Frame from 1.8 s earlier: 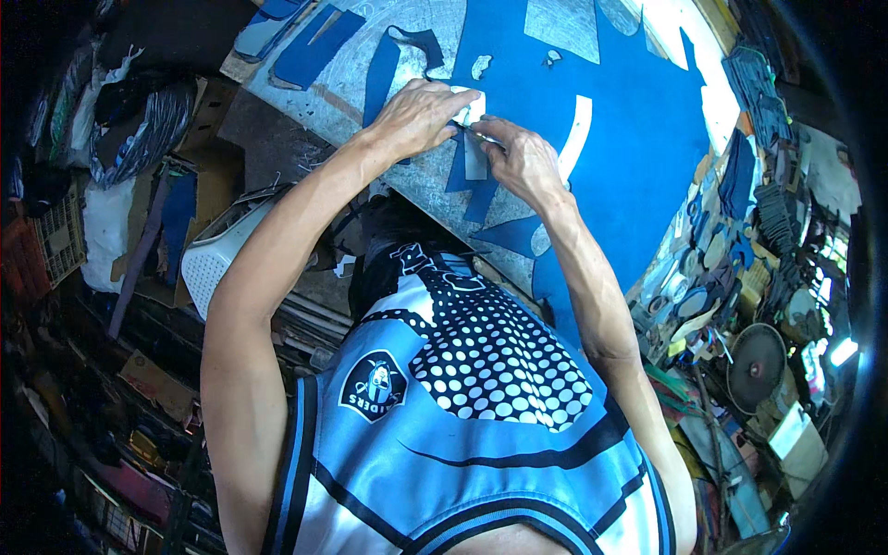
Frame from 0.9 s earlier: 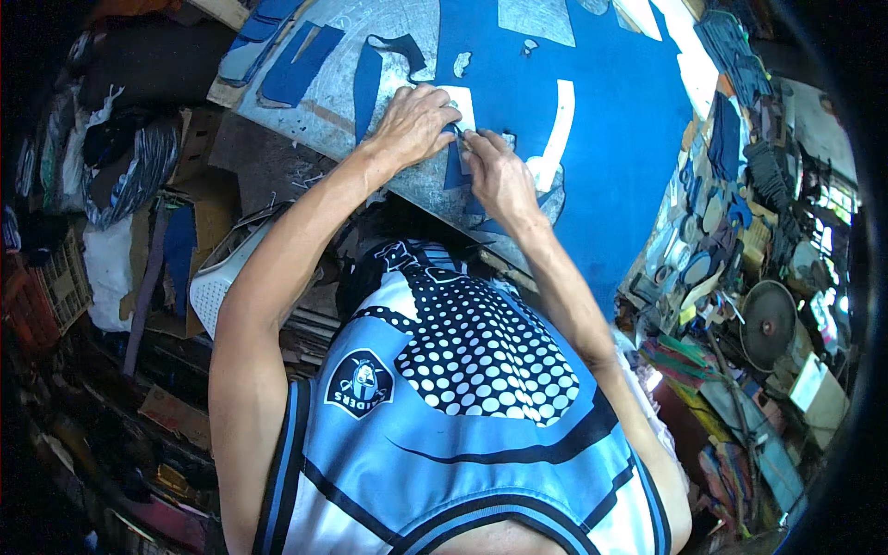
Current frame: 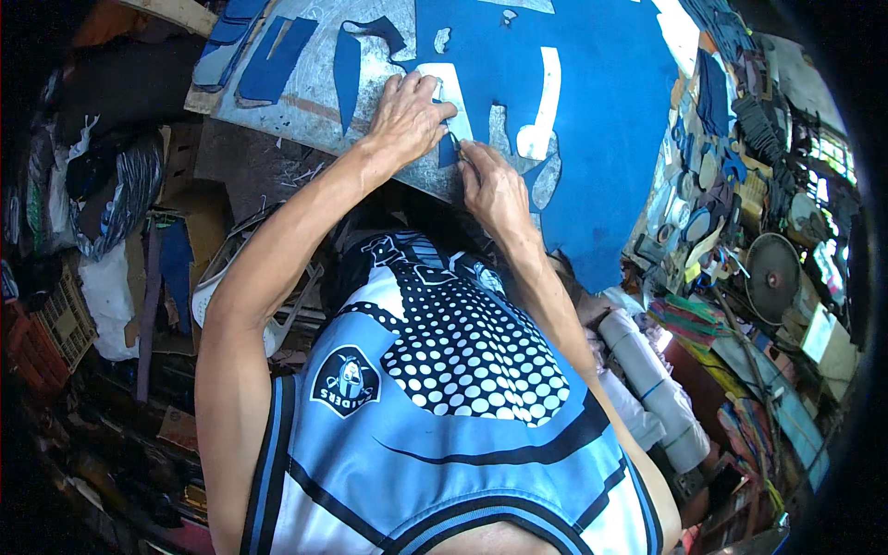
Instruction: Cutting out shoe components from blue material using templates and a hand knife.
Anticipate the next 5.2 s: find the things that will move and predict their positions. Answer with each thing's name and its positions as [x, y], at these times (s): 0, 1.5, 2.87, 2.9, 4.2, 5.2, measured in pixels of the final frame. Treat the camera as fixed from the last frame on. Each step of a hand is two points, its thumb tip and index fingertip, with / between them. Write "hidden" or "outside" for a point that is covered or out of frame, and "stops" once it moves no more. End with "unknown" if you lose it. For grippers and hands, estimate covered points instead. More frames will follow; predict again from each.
small hand knife: [455, 143] [469, 76] [436, 83] [436, 83] [476, 93] [468, 99]
hook-shaped metal template: [448, 94] [469, 109] [455, 121] [454, 122] [453, 123] [449, 109]
left hand: [442, 129]/[449, 111] [472, 139]/[468, 120] [458, 156]/[453, 129] [458, 156]/[453, 129] [453, 159]/[451, 128] [453, 166]/[455, 113]
right hand: [470, 166]/[468, 147] [495, 87]/[482, 73] [461, 81]/[445, 81] [462, 80]/[445, 80] [491, 95]/[481, 85] [476, 113]/[475, 96]

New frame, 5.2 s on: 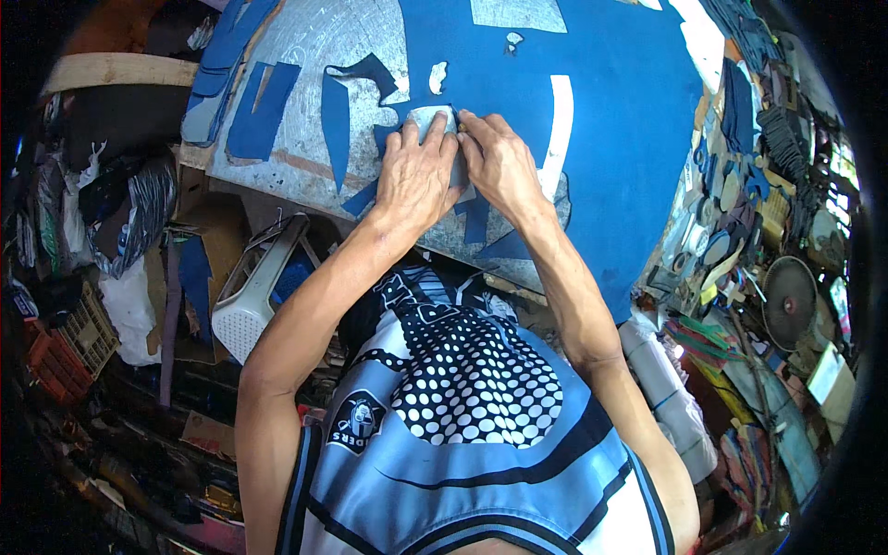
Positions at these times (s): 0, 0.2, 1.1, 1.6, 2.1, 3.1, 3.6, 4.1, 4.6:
small hand knife: [459, 121] [460, 123] [461, 201] [449, 203] [464, 198] [487, 167] [543, 158] [583, 144] [509, 57]
hook-shaped metal template: [441, 130] [441, 133] [438, 141] [433, 140] [430, 140] [464, 119] [520, 121] [529, 120] [494, 114]
left hand: [450, 190]/[447, 135] [451, 191]/[448, 136] [438, 199]/[443, 181] [443, 214]/[440, 187] [441, 211]/[437, 197] [438, 122]/[436, 90] [476, 151]/[493, 130] [483, 134]/[510, 119] [454, 140]/[488, 126]
right hand: [468, 137]/[467, 116] [469, 139]/[467, 120] [497, 210]/[479, 194] [484, 208]/[463, 196] [498, 199]/[473, 188] [471, 169]/[493, 156] [527, 157]/[522, 167] [552, 130]/[545, 139] [493, 73]/[508, 67]

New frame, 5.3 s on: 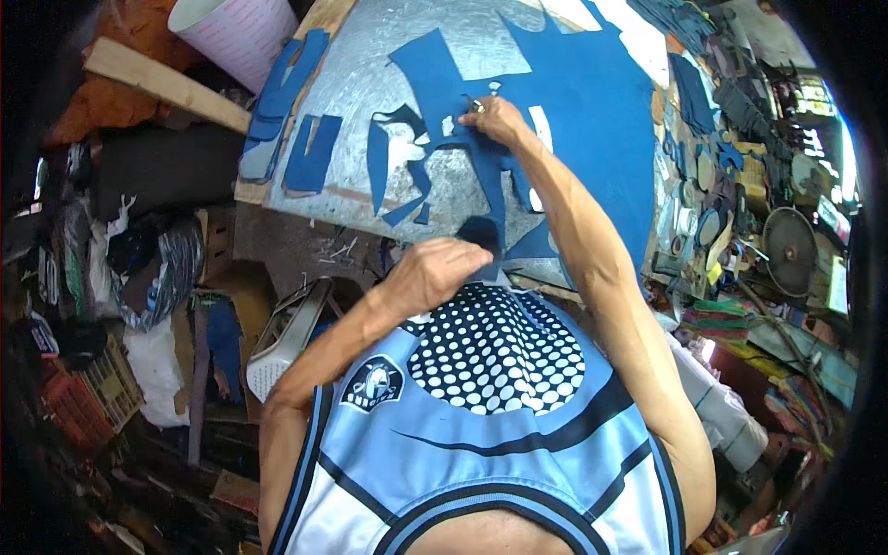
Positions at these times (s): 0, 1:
small hand knife: [475, 105] [551, 243]
hook-shaped metal template: [480, 241] [311, 129]
left hand: [455, 248]/[471, 243] [313, 146]/[297, 112]
right hand: [460, 124]/[473, 120] [534, 239]/[534, 243]

